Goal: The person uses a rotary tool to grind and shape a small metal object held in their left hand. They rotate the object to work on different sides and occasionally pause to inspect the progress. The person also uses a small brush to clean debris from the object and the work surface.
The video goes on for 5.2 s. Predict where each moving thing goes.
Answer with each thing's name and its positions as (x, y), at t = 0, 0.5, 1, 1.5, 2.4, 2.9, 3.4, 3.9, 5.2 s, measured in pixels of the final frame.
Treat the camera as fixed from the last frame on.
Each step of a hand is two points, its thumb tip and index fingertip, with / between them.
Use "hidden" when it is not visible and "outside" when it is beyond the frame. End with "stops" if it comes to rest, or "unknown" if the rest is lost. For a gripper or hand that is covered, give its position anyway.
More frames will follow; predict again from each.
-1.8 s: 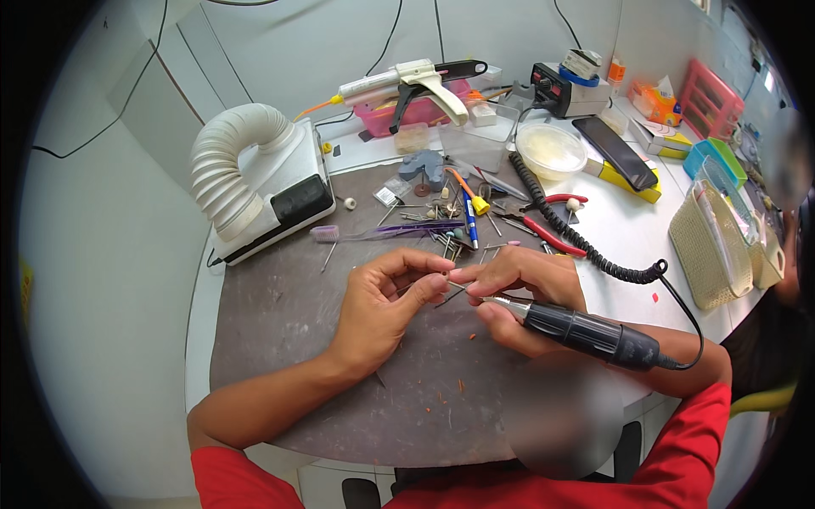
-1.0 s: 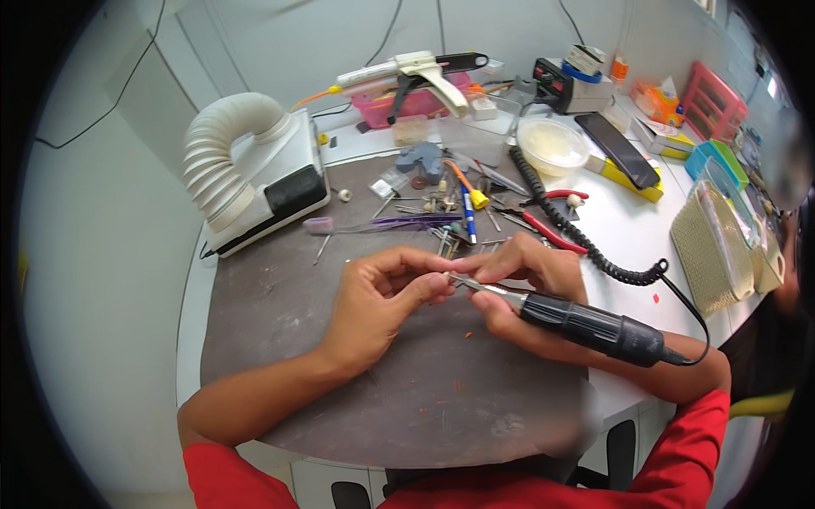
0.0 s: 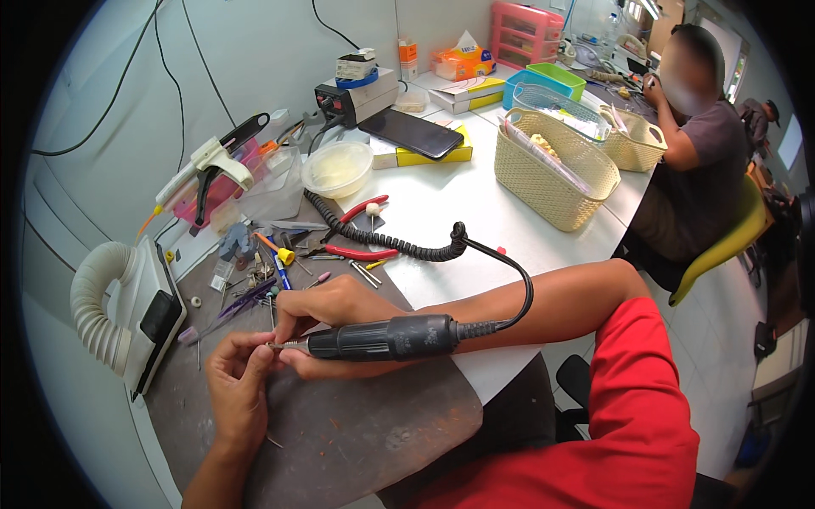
black rotary tool handpiece: (372, 340) (370, 339) (372, 339) (373, 338) (374, 339) (374, 340) (380, 338) (394, 329) (399, 359)
left hand: (266, 346)/(268, 336) (265, 348)/(262, 337) (263, 346)/(264, 337) (264, 344)/(266, 338) (260, 342)/(268, 342) (260, 344)/(269, 345) (258, 343)/(266, 341) (265, 337)/(272, 321) (265, 335)/(274, 320)
right hand: (294, 360)/(296, 336) (294, 359)/(294, 335) (292, 358)/(293, 333) (294, 359)/(296, 335) (296, 360)/(297, 338) (297, 362)/(296, 342) (299, 359)/(293, 335) (305, 341)/(304, 323) (313, 364)/(305, 344)

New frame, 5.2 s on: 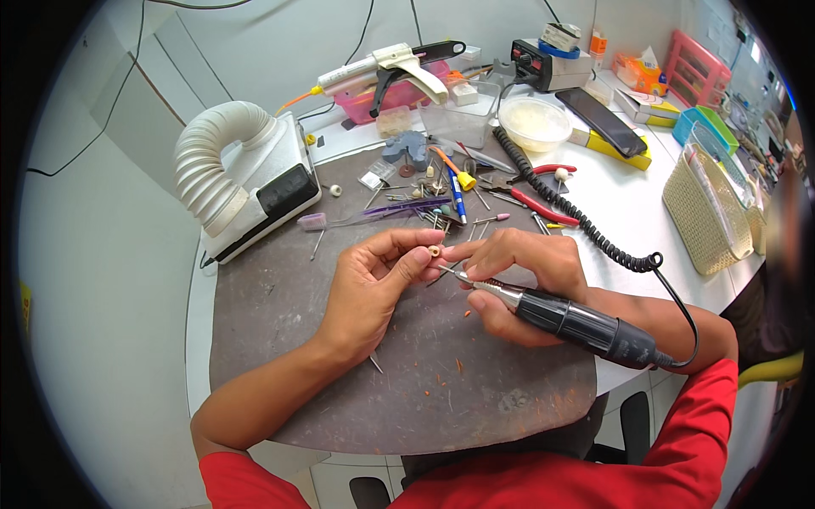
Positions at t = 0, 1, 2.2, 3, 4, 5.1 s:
black rotary tool handpiece: (572, 322) (572, 298) (567, 299) (565, 302) (546, 301) (551, 303)
small dental crown piece: (434, 251) (439, 254) (443, 264) (443, 268) (431, 269) (433, 268)
left hand: (427, 249)/(438, 238) (427, 249)/(441, 243) (439, 258)/(446, 255) (436, 260)/(445, 258) (427, 259)/(432, 259) (427, 260)/(435, 260)
right hand: (477, 296)/(483, 273) (480, 277)/(483, 256) (476, 283)/(479, 266) (471, 288)/(478, 268) (470, 291)/(473, 268) (469, 292)/(471, 269)

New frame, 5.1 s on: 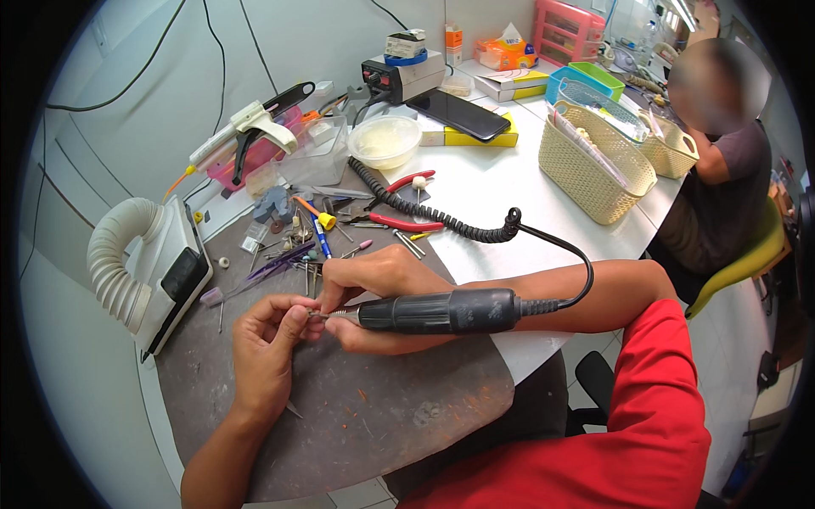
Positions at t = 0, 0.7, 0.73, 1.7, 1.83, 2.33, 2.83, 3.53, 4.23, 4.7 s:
black rotary tool handpiece: (427, 313) (445, 300) (444, 300) (441, 296) (439, 292) (444, 288) (442, 290) (443, 290) (441, 296) (439, 299)
right hand: (342, 327)/(337, 306) (351, 308)/(351, 292) (351, 308)/(350, 293) (348, 316)/(347, 301) (347, 315)/(348, 301) (349, 306)/(350, 295) (349, 310)/(353, 298) (349, 308)/(351, 295) stops

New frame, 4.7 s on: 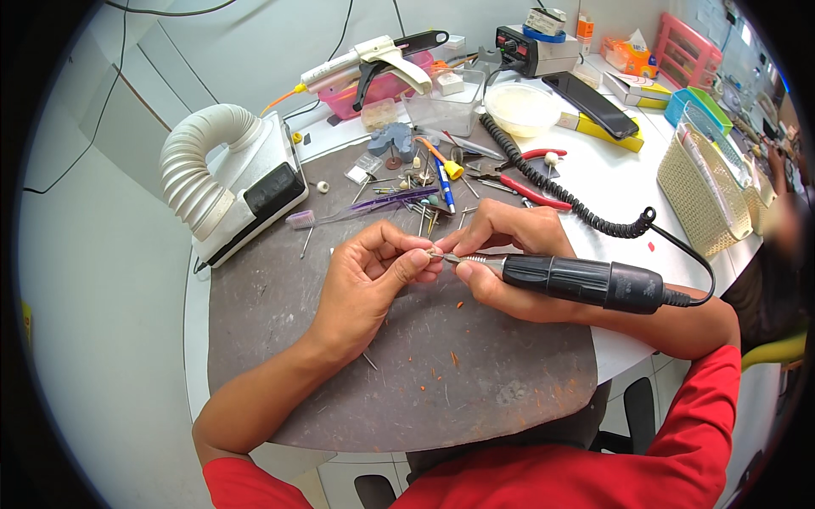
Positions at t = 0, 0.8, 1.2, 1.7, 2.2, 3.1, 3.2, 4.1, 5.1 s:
black rotary tool handpiece: (567, 279) (568, 274) (569, 268) (554, 276) (541, 273) (541, 271) (536, 276) (542, 270) (564, 302)

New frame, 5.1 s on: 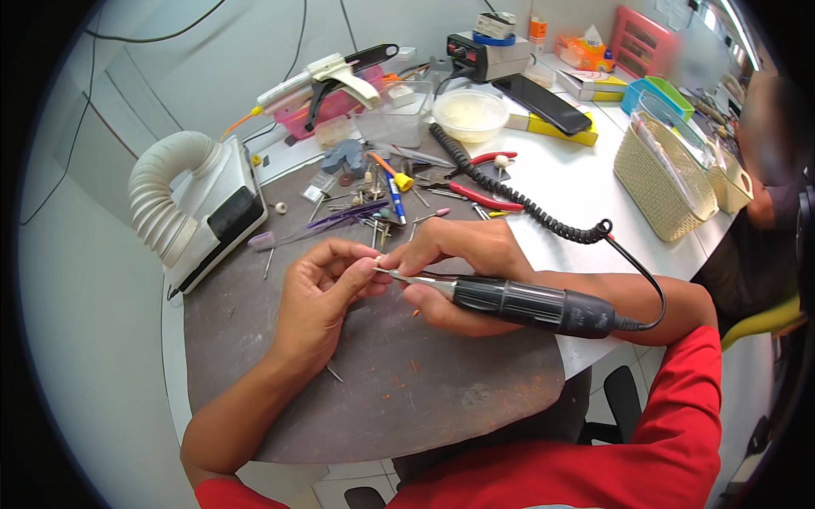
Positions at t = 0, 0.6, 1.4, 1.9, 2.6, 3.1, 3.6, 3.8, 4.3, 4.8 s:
black rotary tool handpiece: (516, 302) (521, 274) (515, 278) (516, 281) (497, 283) (494, 281) (492, 279) (500, 279) (501, 279) (514, 274)
right hand: (417, 289)/(422, 269) (424, 269)/(422, 250) (419, 275)/(419, 258) (418, 276)/(419, 259) (413, 283)/(411, 260) (411, 280)/(410, 257) (408, 285)/(412, 264) (412, 286)/(414, 267) (412, 288)/(414, 269) (416, 277)/(416, 264)

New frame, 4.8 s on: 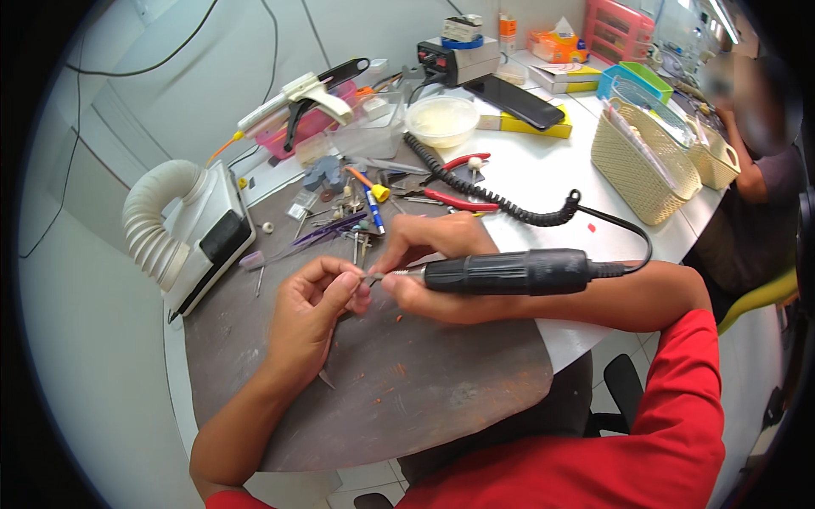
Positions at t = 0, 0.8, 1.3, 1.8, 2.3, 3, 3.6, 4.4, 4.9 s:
black rotary tool handpiece: (492, 274) (493, 293) (491, 283) (478, 277) (473, 286) (460, 255) (429, 247) (420, 250) (420, 259)
left hand: (352, 277)/(358, 272) (359, 273)/(365, 256) (355, 274)/(362, 260) (357, 279)/(357, 267) (352, 275)/(349, 265) (350, 279)/(344, 266) (325, 278)/(326, 266) (324, 273)/(328, 268) (336, 281)/(339, 277)
right hand: (395, 284)/(394, 271) (400, 296)/(397, 277) (396, 281)/(397, 266) (394, 286)/(392, 269) (388, 292)/(391, 271) (383, 284)/(390, 266) (373, 278)/(387, 264) (366, 275)/(377, 260) (374, 288)/(382, 270)

